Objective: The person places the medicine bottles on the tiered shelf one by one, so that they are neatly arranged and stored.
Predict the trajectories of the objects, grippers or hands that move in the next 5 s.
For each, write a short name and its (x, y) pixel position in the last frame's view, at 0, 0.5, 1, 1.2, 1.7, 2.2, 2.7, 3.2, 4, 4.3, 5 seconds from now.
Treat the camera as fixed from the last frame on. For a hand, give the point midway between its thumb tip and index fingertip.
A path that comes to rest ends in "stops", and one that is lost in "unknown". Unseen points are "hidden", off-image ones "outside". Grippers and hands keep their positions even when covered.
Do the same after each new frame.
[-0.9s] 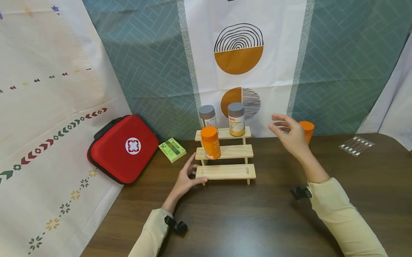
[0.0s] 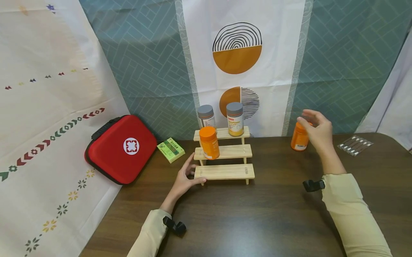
orange medicine bottle with orange cap: (300, 136) (300, 136) (302, 136) (302, 135) (302, 135) (303, 135) (301, 130) (296, 125) (277, 128) (268, 132) (251, 138)
right hand: (301, 114) (312, 116) (306, 121) (306, 123) (304, 125) (306, 124) (304, 119) (299, 115) (278, 118) (269, 120) (251, 126)

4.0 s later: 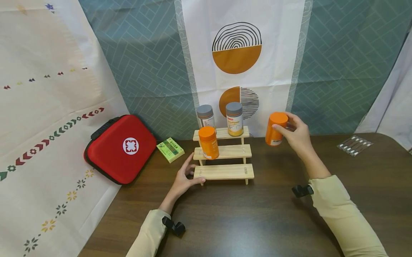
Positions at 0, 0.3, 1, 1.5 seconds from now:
orange medicine bottle with orange cap: (276, 128) (267, 132) (250, 138) (238, 140)
right hand: (277, 118) (268, 120) (250, 126) (237, 130)

